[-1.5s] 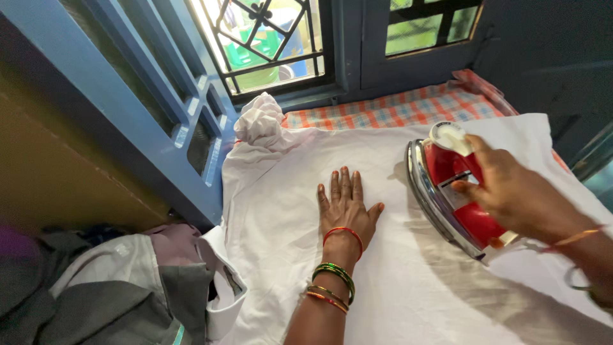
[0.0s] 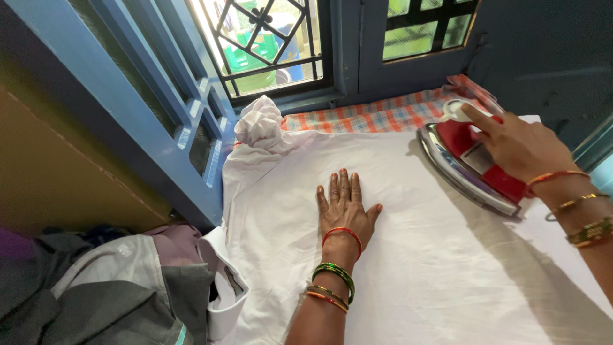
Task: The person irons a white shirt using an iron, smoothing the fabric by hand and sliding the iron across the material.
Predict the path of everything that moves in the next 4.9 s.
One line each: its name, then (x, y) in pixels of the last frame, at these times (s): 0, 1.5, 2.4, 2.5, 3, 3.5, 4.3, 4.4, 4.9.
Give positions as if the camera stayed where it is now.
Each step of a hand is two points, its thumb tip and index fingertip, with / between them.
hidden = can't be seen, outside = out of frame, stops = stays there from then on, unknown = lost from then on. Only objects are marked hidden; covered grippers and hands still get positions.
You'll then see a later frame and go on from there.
red and chrome clothes iron: (471, 163) (530, 181) (538, 138) (541, 138) (573, 174) (558, 184) (498, 151) (499, 157) (515, 198)
right hand: (478, 132)/(467, 106) (544, 152)/(536, 118) (550, 114)/(549, 85) (546, 107)/(548, 78) (585, 149)/(581, 112) (564, 162)/(555, 127) (509, 124)/(502, 89) (511, 132)/(504, 95) (524, 177)/(507, 141)

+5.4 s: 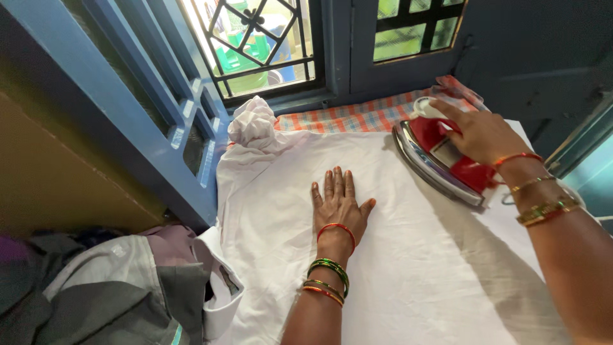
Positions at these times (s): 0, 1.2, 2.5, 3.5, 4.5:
red and chrome clothes iron: (443, 156) (462, 206) (397, 191) (384, 181) (370, 200)
left hand: (372, 198)/(346, 170) (371, 198)/(346, 171) (345, 189)/(324, 167) (334, 186)/(308, 167) (320, 185)/(307, 165)
right hand: (447, 135)/(436, 103) (458, 189)/(447, 150) (408, 166)/(386, 128) (388, 160)/(365, 126) (387, 173)/(355, 141)

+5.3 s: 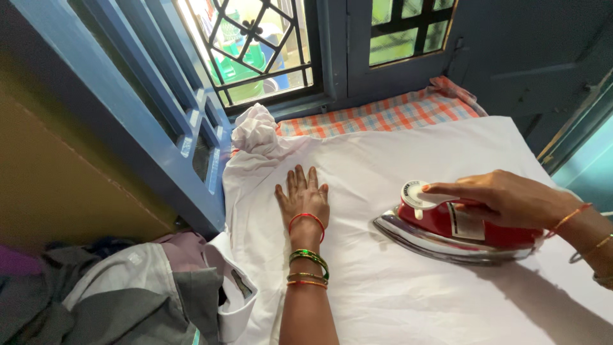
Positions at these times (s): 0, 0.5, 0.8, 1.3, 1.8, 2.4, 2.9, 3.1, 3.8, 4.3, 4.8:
red and chrome clothes iron: (460, 226) (393, 235) (351, 250) (370, 246) (478, 236) (527, 248) (518, 234) (522, 242) (503, 284) (418, 271) (382, 276)
left hand: (323, 184)/(310, 167) (301, 174)/(294, 160) (273, 165)/(266, 150) (280, 167)/(272, 151) (300, 169)/(289, 152) (395, 206)/(376, 175) (374, 195)/(360, 169) (374, 195)/(360, 166) (317, 247)/(320, 223) (261, 257)/(265, 242) (251, 259)/(259, 237)
right hand: (458, 214)/(420, 188) (398, 221)/(347, 205) (359, 234)/(305, 225) (376, 226)/(325, 210) (482, 220)/(450, 186) (534, 224)/(510, 189) (531, 217)/(497, 175) (534, 224)/(500, 181) (510, 272)/(465, 230) (416, 251)/(381, 217) (378, 253)/(344, 220)

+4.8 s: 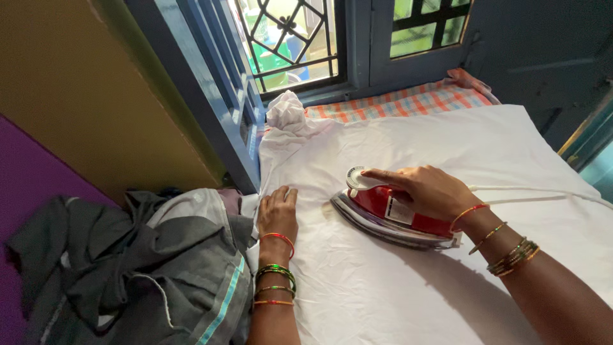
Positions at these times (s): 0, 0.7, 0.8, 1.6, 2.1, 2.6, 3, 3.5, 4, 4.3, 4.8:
red and chrome clothes iron: (396, 214) (393, 214) (394, 213) (434, 238) (371, 236) (370, 242) (441, 250) (514, 263) (415, 229) (363, 213) (377, 217)
left hand: (286, 207)/(293, 189) (286, 209)/(295, 188) (287, 208)/(296, 188) (287, 193)/(294, 179) (272, 185)/(275, 174) (276, 187)/(279, 178) (278, 188)/(282, 179) (280, 189)/(284, 181) stops
right hand: (393, 196)/(366, 168) (393, 199)/(364, 172) (394, 199)/(365, 168) (446, 221)/(402, 203) (379, 220)/(335, 203) (373, 228)/(328, 205) (449, 242)/(406, 207) (523, 252)/(489, 213) (420, 214)/(387, 194) (362, 198)/(329, 177) (379, 202)/(341, 178)

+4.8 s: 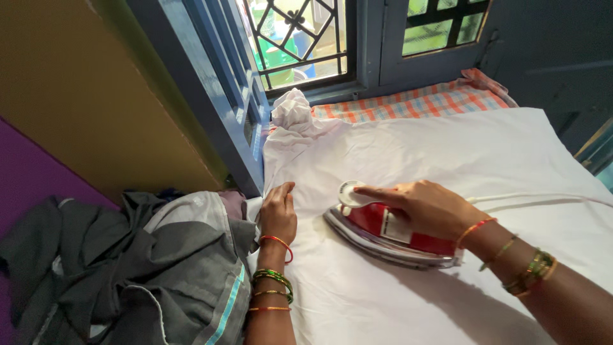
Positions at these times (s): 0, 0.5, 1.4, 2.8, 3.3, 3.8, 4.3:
red and chrome clothes iron: (391, 229) (481, 247) (485, 217) (554, 251) (524, 218) (589, 281) (611, 285)
left hand: (288, 194)/(293, 184) (290, 193)/(293, 183) (407, 242)/(384, 204) (407, 244)/(386, 205) (406, 243)/(390, 206) stops
right hand: (394, 213)/(353, 186) (481, 236)/(452, 195) (494, 198)/(462, 165) (570, 232)/(546, 189) (533, 197)/(505, 158) (604, 264)/(576, 218) outside/(597, 224)

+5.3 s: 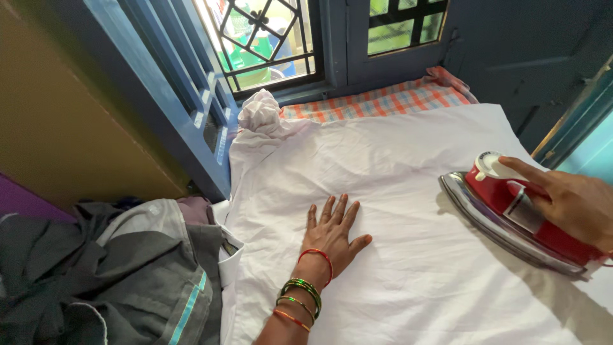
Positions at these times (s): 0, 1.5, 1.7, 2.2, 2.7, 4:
red and chrome clothes iron: (517, 217) (386, 134) (395, 142) (413, 172) (371, 142) (368, 154)
right hand: (525, 197)/(503, 159) (401, 110)/(381, 81) (411, 119)/(390, 90) (415, 155)/(399, 120) (381, 121)/(362, 92) (375, 136)/(355, 102)

